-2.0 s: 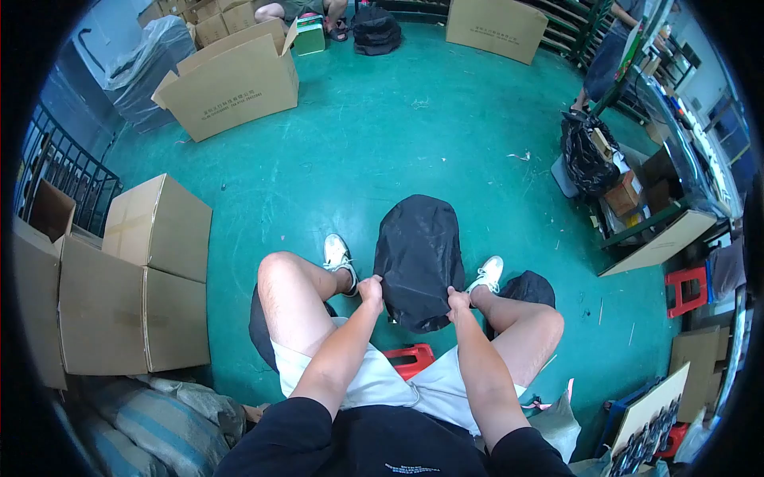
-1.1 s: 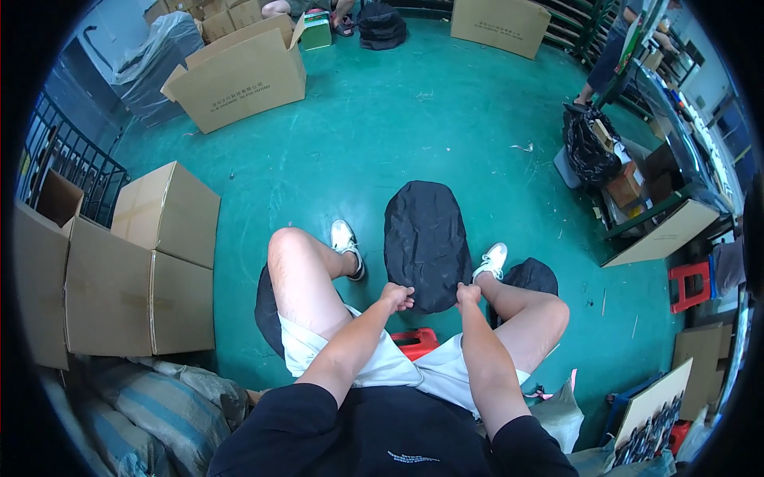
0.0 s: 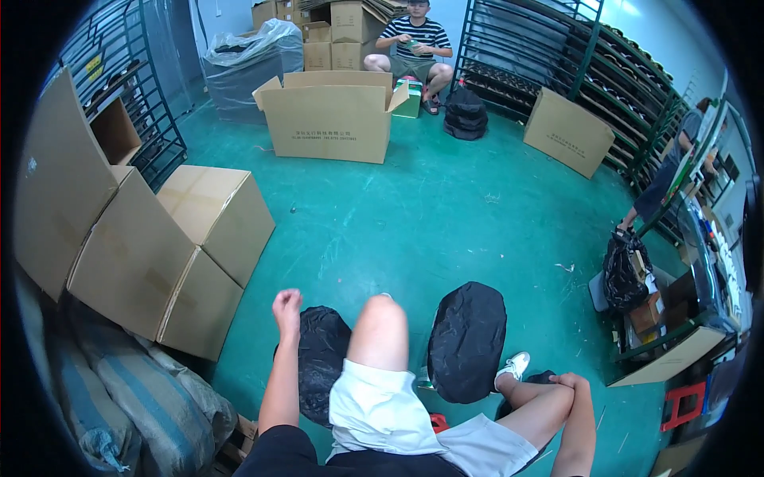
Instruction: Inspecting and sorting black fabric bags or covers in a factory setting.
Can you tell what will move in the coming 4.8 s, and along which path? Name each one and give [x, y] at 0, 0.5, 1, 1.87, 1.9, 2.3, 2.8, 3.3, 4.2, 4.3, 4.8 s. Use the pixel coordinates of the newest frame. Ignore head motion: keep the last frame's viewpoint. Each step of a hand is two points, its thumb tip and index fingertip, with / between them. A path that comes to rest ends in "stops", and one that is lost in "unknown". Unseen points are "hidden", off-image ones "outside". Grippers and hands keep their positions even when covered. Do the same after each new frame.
black fabric cover: [320, 361] [320, 361] [314, 340] [296, 291] [293, 286] [356, 225] [538, 281] [543, 265] [536, 261] [532, 265] [544, 258]
left hand: [296, 291]/[296, 293] [353, 388]/[322, 386] [342, 396]/[312, 392] [291, 284]/[292, 291] [291, 271]/[292, 280] [421, 199]/[415, 198] [537, 331]/[527, 326] [528, 336]/[527, 325] [525, 261]/[526, 266] [518, 261]/[522, 260] [520, 268]/[530, 263]
right hand: [549, 379]/[557, 386] [562, 385]/[570, 394] [565, 382]/[573, 392] [531, 342]/[538, 348] [529, 342]/[536, 348] [516, 330]/[517, 333] [558, 275]/[541, 272] [549, 292]/[544, 290] [537, 300]/[531, 284] [545, 297]/[536, 280] [551, 282]/[540, 269]

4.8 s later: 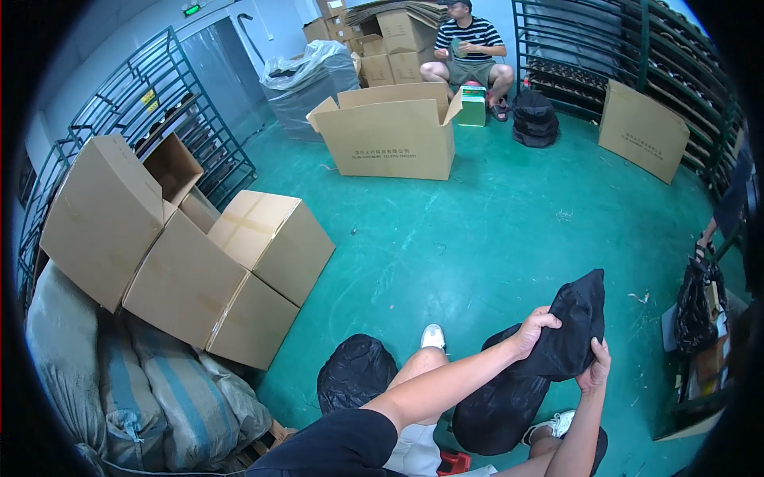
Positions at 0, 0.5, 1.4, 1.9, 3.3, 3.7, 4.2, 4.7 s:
black fabric cover: [569, 332] [573, 347] [569, 373] [569, 359] [565, 361] [559, 357] [574, 358] [569, 367]
left hand: [558, 323]/[573, 316] [572, 307]/[588, 322] [570, 355]/[588, 335] [565, 332]/[584, 326] [549, 322]/[582, 303] [542, 304]/[565, 290] [563, 305]/[578, 321] [555, 332]/[586, 313]
right hand: [596, 338]/[589, 319] [601, 346]/[593, 331] [595, 349]/[584, 344] [612, 338]/[603, 329] [615, 343]/[604, 335] [617, 342]/[605, 333] [617, 355]/[614, 338] [619, 352]/[610, 349]

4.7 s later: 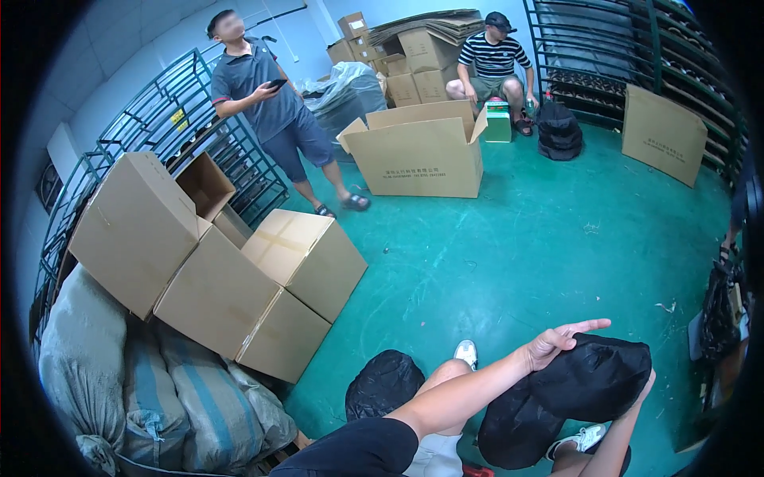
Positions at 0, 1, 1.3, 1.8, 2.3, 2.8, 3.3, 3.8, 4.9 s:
black fabric cover: [593, 377] [582, 376] [594, 378] [596, 346] [599, 340] stops
left hand: [579, 341]/[609, 322] [564, 331]/[589, 316] [556, 358]/[592, 332] [564, 328]/[579, 282] [561, 315]/[573, 278] [555, 305]/[563, 279] [556, 303]/[566, 285] stops
right hand: [643, 361]/[634, 359] [628, 363]/[619, 350] [636, 358]/[630, 346] [641, 355]/[630, 344] [652, 365]/[638, 347] [664, 360]/[642, 337] [663, 355]/[637, 340] stops

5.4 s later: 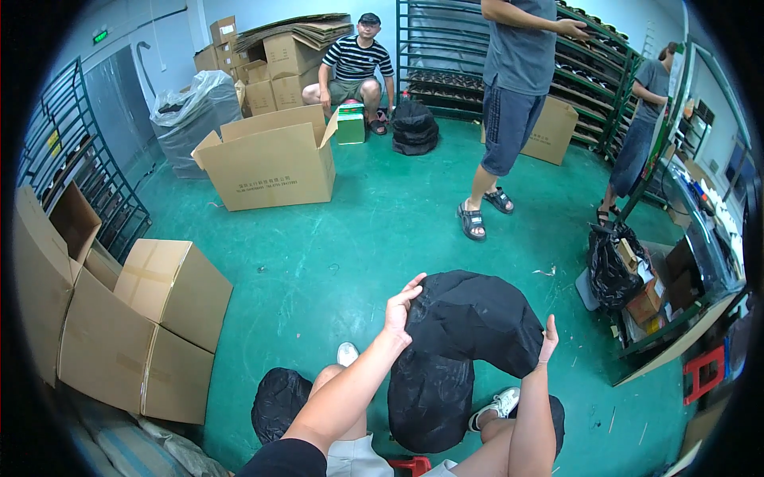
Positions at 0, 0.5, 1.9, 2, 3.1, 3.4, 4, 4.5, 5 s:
left hand: [420, 288]/[426, 275] [421, 287]/[427, 273] [423, 289]/[417, 267] [423, 289]/[417, 267] [425, 291]/[417, 269] [425, 293]/[417, 268] [441, 305]/[416, 262] [426, 296]/[411, 266] [421, 292]/[411, 268]

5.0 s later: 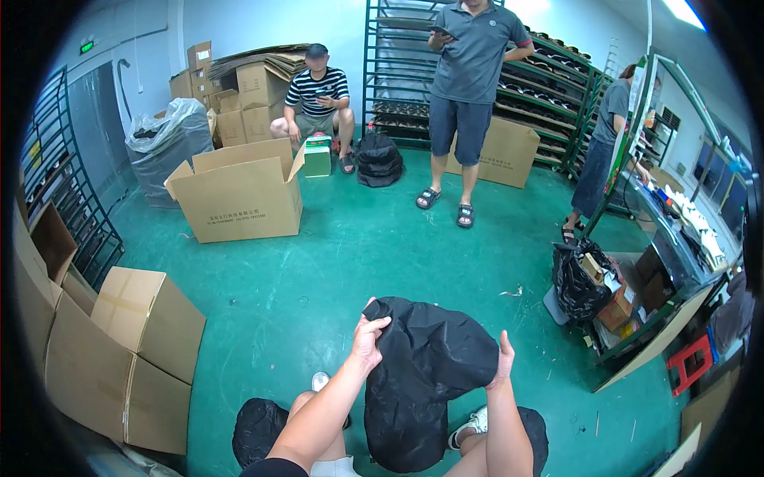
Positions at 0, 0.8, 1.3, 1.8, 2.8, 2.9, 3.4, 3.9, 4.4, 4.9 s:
black fabric cover: [434, 347] [436, 340] [435, 342] [432, 343] [435, 347] [432, 348] [427, 346] [431, 350] [428, 321] [413, 370]
left hand: [387, 320]/[377, 298] [388, 319]/[379, 298] [384, 317]/[380, 300] [384, 316]/[379, 300] [388, 309]/[385, 301] [383, 309]/[383, 303] [395, 315]/[388, 301] [405, 317]/[391, 305] [394, 295]/[384, 274] [380, 352]/[363, 342]
right hand: [505, 332]/[474, 330] [510, 333]/[479, 324] [500, 332]/[474, 326] [484, 335]/[466, 329] [479, 334]/[472, 331] [475, 337]/[469, 333] [475, 332]/[463, 329] [476, 333]/[474, 329] [480, 309]/[471, 301] [443, 365]/[442, 369]

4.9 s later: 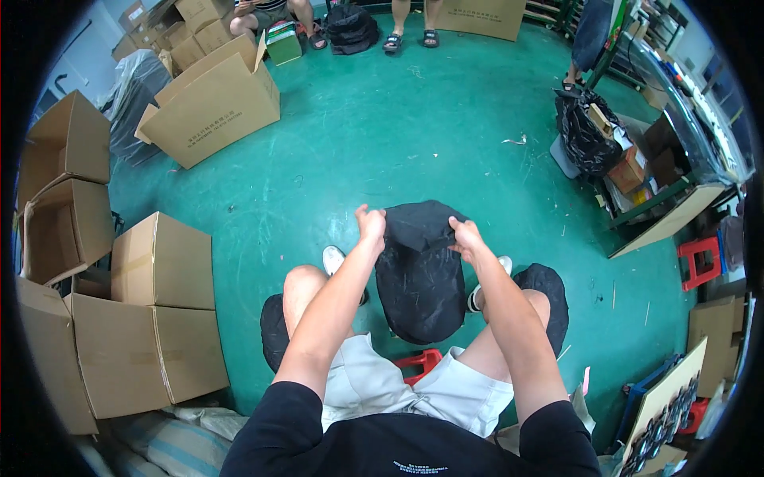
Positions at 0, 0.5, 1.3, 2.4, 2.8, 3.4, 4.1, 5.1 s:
black fabric cover: [420, 227] [429, 265] [425, 263] stops
left hand: [381, 211]/[362, 204] [404, 295]/[389, 291] [405, 305]/[402, 306] [410, 297]/[398, 287] [393, 475]/[411, 466] [389, 473]/[398, 464] [398, 461]/[401, 454] [394, 474]/[403, 464]
right hand: [449, 215]/[449, 221] [460, 288]/[461, 291] [454, 314]/[452, 320] [506, 283]/[516, 281] [500, 287]/[510, 286] [509, 286]/[519, 282] [511, 282]/[523, 278] [514, 283]/[526, 277]

